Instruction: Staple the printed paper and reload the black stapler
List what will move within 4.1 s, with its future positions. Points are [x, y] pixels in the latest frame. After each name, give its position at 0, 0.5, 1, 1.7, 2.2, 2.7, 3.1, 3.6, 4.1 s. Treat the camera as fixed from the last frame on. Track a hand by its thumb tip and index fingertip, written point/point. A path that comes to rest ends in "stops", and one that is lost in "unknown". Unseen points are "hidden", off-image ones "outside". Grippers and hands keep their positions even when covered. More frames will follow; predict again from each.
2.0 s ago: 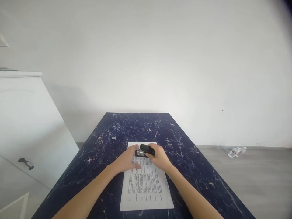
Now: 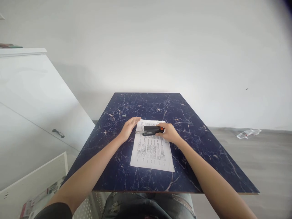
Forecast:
black stapler: [153, 130] [145, 128] [148, 125] [150, 131] [147, 131] [146, 129] [149, 131] stops
left hand: [136, 119]/[140, 119] [131, 120]/[140, 121] [128, 121]/[131, 123] [144, 133]/[147, 131] [148, 137]/[146, 132] [150, 143]/[146, 138] [140, 130]/[138, 130] [130, 119]/[130, 121] [124, 120]/[126, 116]
right hand: [157, 134]/[156, 130] [155, 132]/[146, 131] [158, 127]/[154, 124] [151, 137]/[153, 132] [153, 136]/[147, 131] [152, 139]/[148, 143] [175, 118]/[174, 119] [179, 120]/[178, 117] [168, 128]/[167, 129]

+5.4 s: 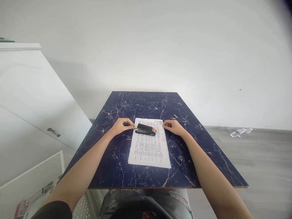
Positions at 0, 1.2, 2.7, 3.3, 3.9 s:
left hand: [134, 127]/[133, 126] [133, 122]/[132, 119] [131, 129]/[132, 125] [138, 129]/[139, 127] [131, 122]/[131, 121]
right hand: [164, 126]/[164, 127] [164, 126]/[164, 127] [155, 134]/[153, 125] [153, 136]/[150, 127] [152, 134]/[150, 130]

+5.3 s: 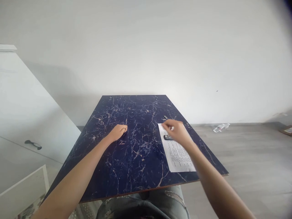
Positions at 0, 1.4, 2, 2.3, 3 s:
left hand: [124, 130]/[124, 134] [110, 115]/[119, 112] [119, 120]/[123, 122] [120, 120]/[124, 124] [122, 121]/[124, 125]
right hand: [163, 124]/[165, 129] [140, 118]/[140, 120] [143, 117]/[141, 119] [137, 120]/[136, 122] [121, 136]/[122, 127]

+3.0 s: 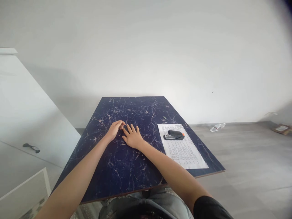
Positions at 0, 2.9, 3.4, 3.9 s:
strip of staples: [165, 118] hidden [117, 121] [108, 124]
right hand: [122, 136]/[123, 128] [156, 118]/[156, 118] [119, 122]/[118, 121] [112, 120]/[111, 122]

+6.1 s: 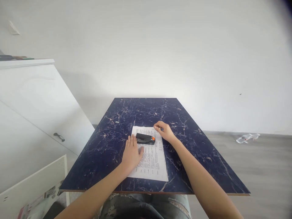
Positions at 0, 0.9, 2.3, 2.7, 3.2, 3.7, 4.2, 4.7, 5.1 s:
black stapler: [145, 139] [165, 122] [164, 125] [164, 125] [162, 125] [162, 125] stops
left hand: [143, 147]/[136, 137] [144, 129]/[146, 125] [145, 126]/[147, 125] stops
right hand: [154, 128]/[154, 129] [163, 125]/[161, 119] [162, 127]/[159, 122] [160, 125]/[158, 121] [162, 122]/[159, 122] [162, 122]/[159, 123] [161, 122]/[158, 123] [160, 123]/[158, 123] [159, 124]/[157, 126]

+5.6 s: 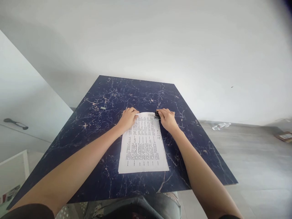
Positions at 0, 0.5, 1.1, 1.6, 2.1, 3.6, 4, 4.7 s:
black stapler: [158, 114] [164, 113] [166, 112] [148, 116] [145, 118] [149, 118] [152, 112] [144, 115]
printed paper sheets: [144, 143] [144, 143] [145, 144] [145, 137] [147, 135] stops
left hand: [137, 115]/[141, 114] [137, 115]/[140, 114] [140, 118]/[141, 117] [146, 126]/[145, 112] [145, 126]/[143, 113] [121, 100]/[132, 101] [119, 101]/[130, 98] [134, 107]/[137, 106]
right hand: [159, 112]/[155, 112] [168, 109]/[163, 109] [167, 114]/[166, 111] [150, 116]/[149, 109] [146, 119]/[143, 112] [152, 120]/[154, 115] [155, 115]/[156, 111] [152, 121]/[144, 120]

